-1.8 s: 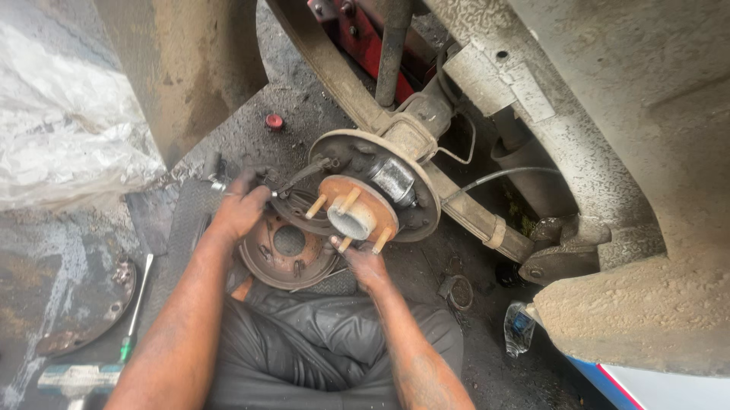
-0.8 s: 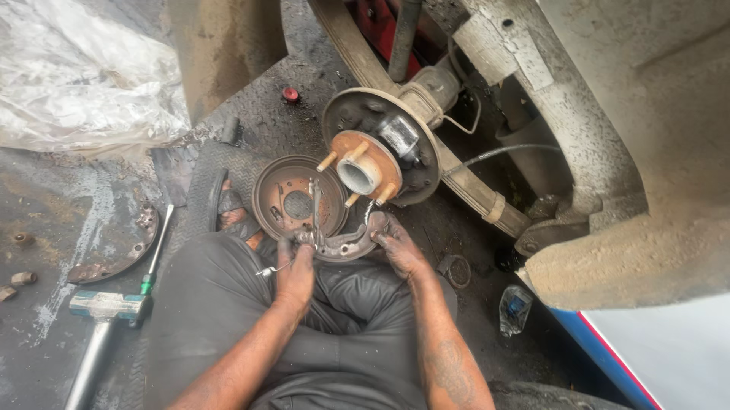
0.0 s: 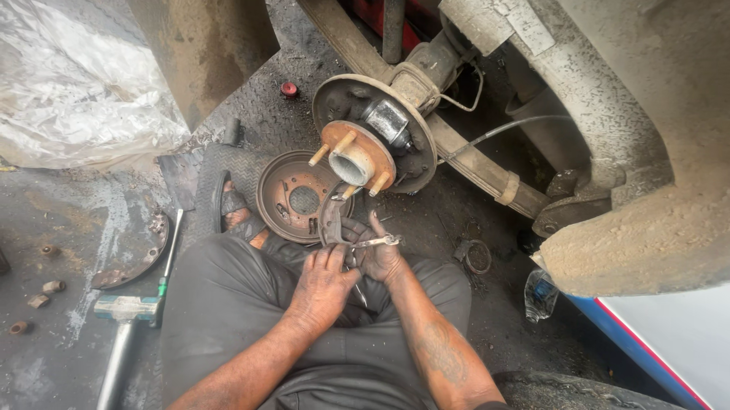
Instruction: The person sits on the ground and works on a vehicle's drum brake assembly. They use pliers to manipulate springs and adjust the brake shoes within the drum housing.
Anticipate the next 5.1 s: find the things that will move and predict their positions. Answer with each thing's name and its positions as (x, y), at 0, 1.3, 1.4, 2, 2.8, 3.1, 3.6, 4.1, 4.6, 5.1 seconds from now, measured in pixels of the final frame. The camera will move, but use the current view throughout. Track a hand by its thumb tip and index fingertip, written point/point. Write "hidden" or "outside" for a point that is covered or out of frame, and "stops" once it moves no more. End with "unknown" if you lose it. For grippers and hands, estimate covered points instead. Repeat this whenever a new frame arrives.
curved metal brake shoe with lever: (331, 222) (332, 225) (333, 223) (350, 221) (358, 218) (354, 219) (356, 201) (345, 207) (321, 236) hidden
small silver wrench: (374, 241) (339, 293) (344, 288) (342, 262) (352, 232) (347, 235) (309, 209) (355, 217) (323, 202) (295, 217)
flat metal brake adjuster strut: (358, 292) (363, 240) (364, 241) (343, 219) (330, 213) (330, 213) (333, 205) (336, 197) hidden hidden
left hand: (346, 282)/(354, 273) (345, 219)/(337, 217) (343, 219)/(336, 214) (345, 221)/(347, 233) (343, 215)/(343, 240) (337, 219)/(340, 238) (330, 225)/(325, 236) (328, 207)/(335, 230) (315, 202)/(327, 225) (309, 216)/(315, 227)
right hand: (376, 210)/(336, 221) (337, 269)/(345, 250) (338, 269)/(337, 258) (351, 260)/(339, 252) (357, 238)/(352, 227) (348, 239)/(348, 232) (325, 224)/(326, 215) (367, 211)/(360, 204) (329, 210)/(332, 205) (326, 231)/(318, 218)

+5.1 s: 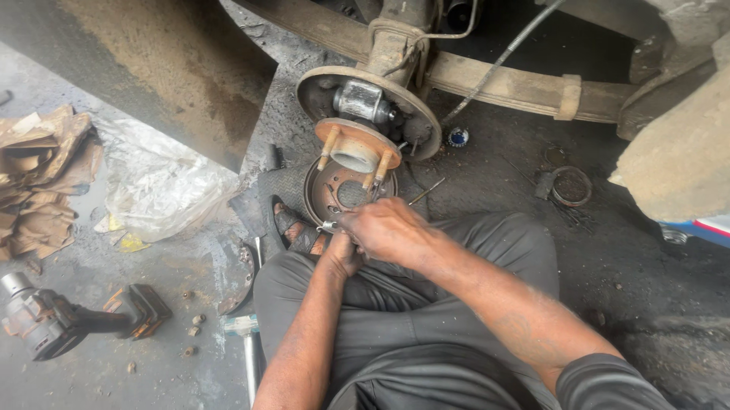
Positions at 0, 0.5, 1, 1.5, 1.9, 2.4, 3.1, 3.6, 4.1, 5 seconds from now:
curved metal brake shoe with lever: hidden hidden hidden hidden (379, 220) (379, 209) (394, 223) (401, 219) (409, 205) (428, 209)
small silver wrench: (332, 229) (255, 217) (280, 214) (306, 211) (326, 209) stops
flat metal brake adjuster strut: hidden hidden hidden hidden (406, 206) (368, 194) (349, 204) (365, 213) (369, 218) (405, 245)
left hand: (359, 215)/(368, 223) (385, 202)/(385, 198) (413, 210)/(406, 209) (389, 211)/(388, 210) (366, 209)/(385, 213) (360, 218)/(390, 222) (334, 217)/(349, 211) (369, 229)/(379, 224) (378, 207)/(380, 227) (367, 183)/(368, 189)
right hand: (361, 234)/(349, 224) (254, 223)/(260, 214) (255, 201)/(259, 187) (315, 207)/(323, 193) (393, 286)/(390, 274) (389, 197)/(389, 176) (407, 200)/(424, 186) (398, 198)/(396, 202) (397, 205)/(401, 212) (408, 205)/(416, 203)

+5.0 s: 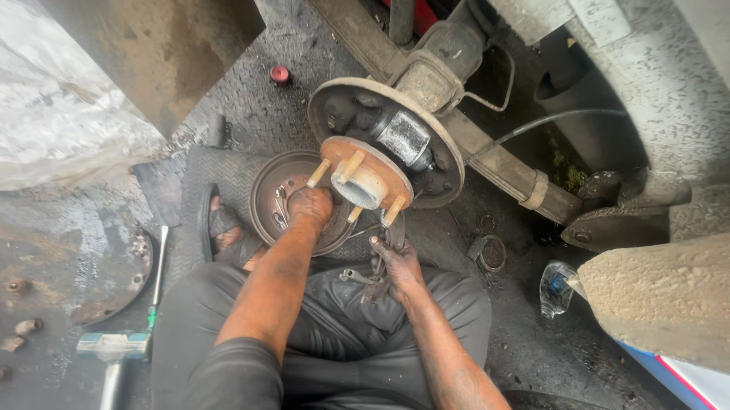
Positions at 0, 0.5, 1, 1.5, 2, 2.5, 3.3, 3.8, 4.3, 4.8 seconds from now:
curved metal brake shoe with lever: (391, 248) (385, 251) (380, 246) (373, 233) (372, 235) (374, 235) (361, 253) (364, 264) (366, 252) (353, 263)
flat metal brake adjuster strut: (357, 277) (348, 261) (353, 265) (358, 248) (354, 240) (327, 261) (325, 264) (314, 252) (312, 255) (311, 257)
left hand: (322, 191)/(319, 195) (320, 211)/(322, 216) (365, 286)/(371, 268) (392, 270)/(377, 279) (365, 257)/(368, 266) (294, 237)/(325, 268) (309, 257)/(327, 272) (337, 259)/(329, 244) (350, 280)/(358, 261) (317, 267)/(310, 249)
right hand: (374, 239)/(380, 238) (371, 240)/(372, 242) (357, 241)/(362, 236) (367, 233)/(362, 221) (345, 227)/(348, 228) (353, 226)/(363, 220) (352, 244)/(362, 232) (358, 255)/(361, 241) (349, 255)/(342, 246) (354, 254)/(362, 236)

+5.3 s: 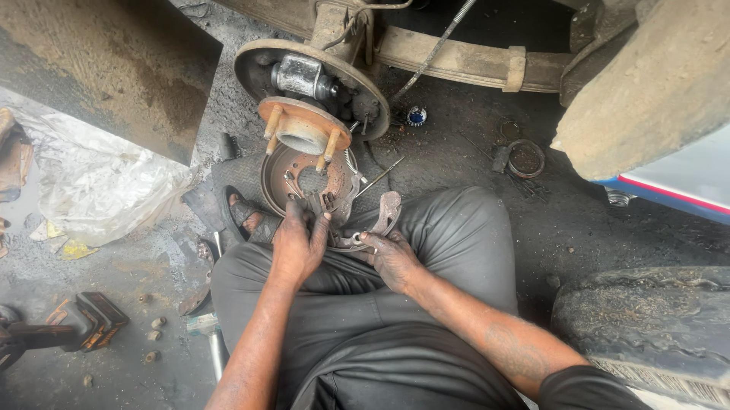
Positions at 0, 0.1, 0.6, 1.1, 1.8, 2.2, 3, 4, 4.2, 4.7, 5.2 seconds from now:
flat metal brake adjuster strut: (315, 210) (316, 208) (325, 214) (327, 215) (334, 208) (337, 215) (342, 220) (340, 227) (333, 217) (300, 215) (293, 220)
left hand: (326, 215)/(305, 206) (327, 212)/(307, 203) (334, 226)/(327, 213) (334, 233)/(318, 202) (331, 228)/(324, 192) (331, 231)/(329, 213) (334, 233)/(337, 218) (323, 245)/(332, 218) (331, 234)/(329, 199) (310, 211)/(305, 203) (303, 213)/(298, 212)
right hand: (365, 235)/(359, 229) (364, 237)/(358, 232) (372, 235)/(356, 221) (373, 239)/(361, 239) (366, 238)/(350, 229) (358, 239)/(351, 225) (357, 239)/(346, 230) (356, 239)/(341, 230) (355, 239)/(343, 234) (360, 236)/(349, 228) (364, 234)/(351, 230)

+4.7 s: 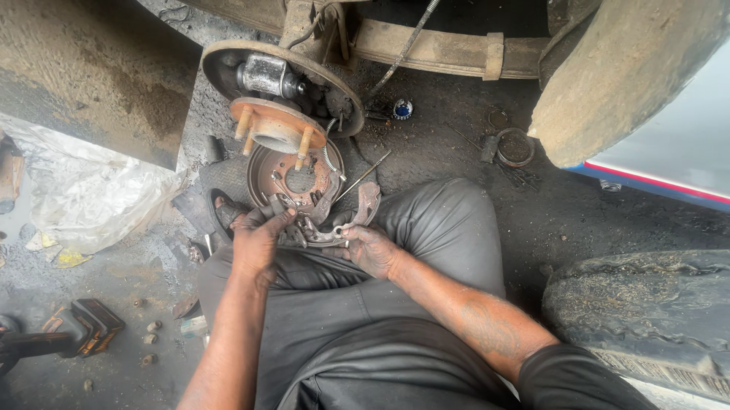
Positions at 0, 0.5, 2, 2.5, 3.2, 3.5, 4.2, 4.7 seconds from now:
curved metal brake shoe with lever: (349, 227) (351, 229) (354, 225) (361, 229) (382, 202) (369, 216) (361, 217) (361, 225)
flat metal brake adjuster strut: (283, 214) (276, 219) (297, 243) (298, 243) (299, 243) (280, 234) (285, 216) (302, 235)
left hand: (293, 210)/(289, 202) (286, 212)/(281, 211) (305, 253)/(290, 239) (300, 233)/(305, 213) (320, 257)/(308, 239) (298, 236)/(267, 219) (292, 215)/(277, 193) (306, 244)/(300, 217)
right hand: (345, 233)/(335, 225) (349, 231)/(335, 227) (354, 236)/(340, 225) (359, 238)/(349, 228) (381, 202)/(359, 208) (365, 222)/(355, 218) (345, 230)/(346, 218) (344, 240)/(344, 230)

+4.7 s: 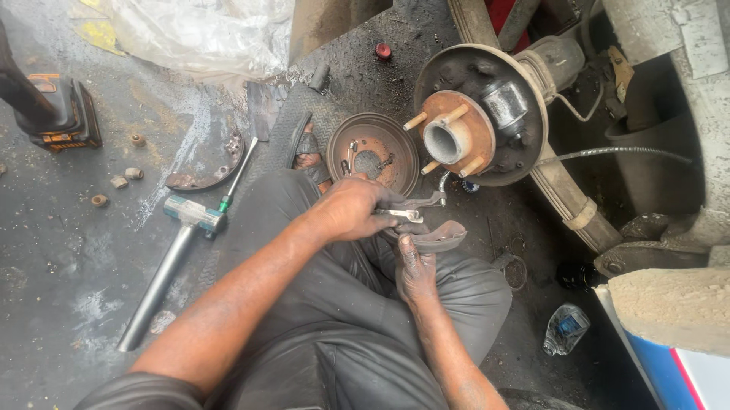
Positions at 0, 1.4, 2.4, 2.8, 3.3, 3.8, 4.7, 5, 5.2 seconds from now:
flat metal brake adjuster strut: (398, 214) (393, 207) (408, 207) (393, 196) (383, 189) (401, 181) stops
left hand: (389, 221)/(401, 198) (379, 210)/(393, 201) (390, 244)/(398, 241) (355, 172)/(345, 162) (373, 188)/(370, 183) (386, 230)/(397, 220) (378, 221)/(389, 228) (394, 224)/(402, 220) (400, 228)/(404, 223)
right hand: (403, 241)/(402, 232) (411, 246)/(399, 222) (422, 239)/(416, 226) (430, 246)/(425, 235) (432, 259)/(429, 248) (423, 259)/(420, 247) (418, 258)/(407, 244) (425, 258)/(412, 242) (429, 260)/(413, 243)

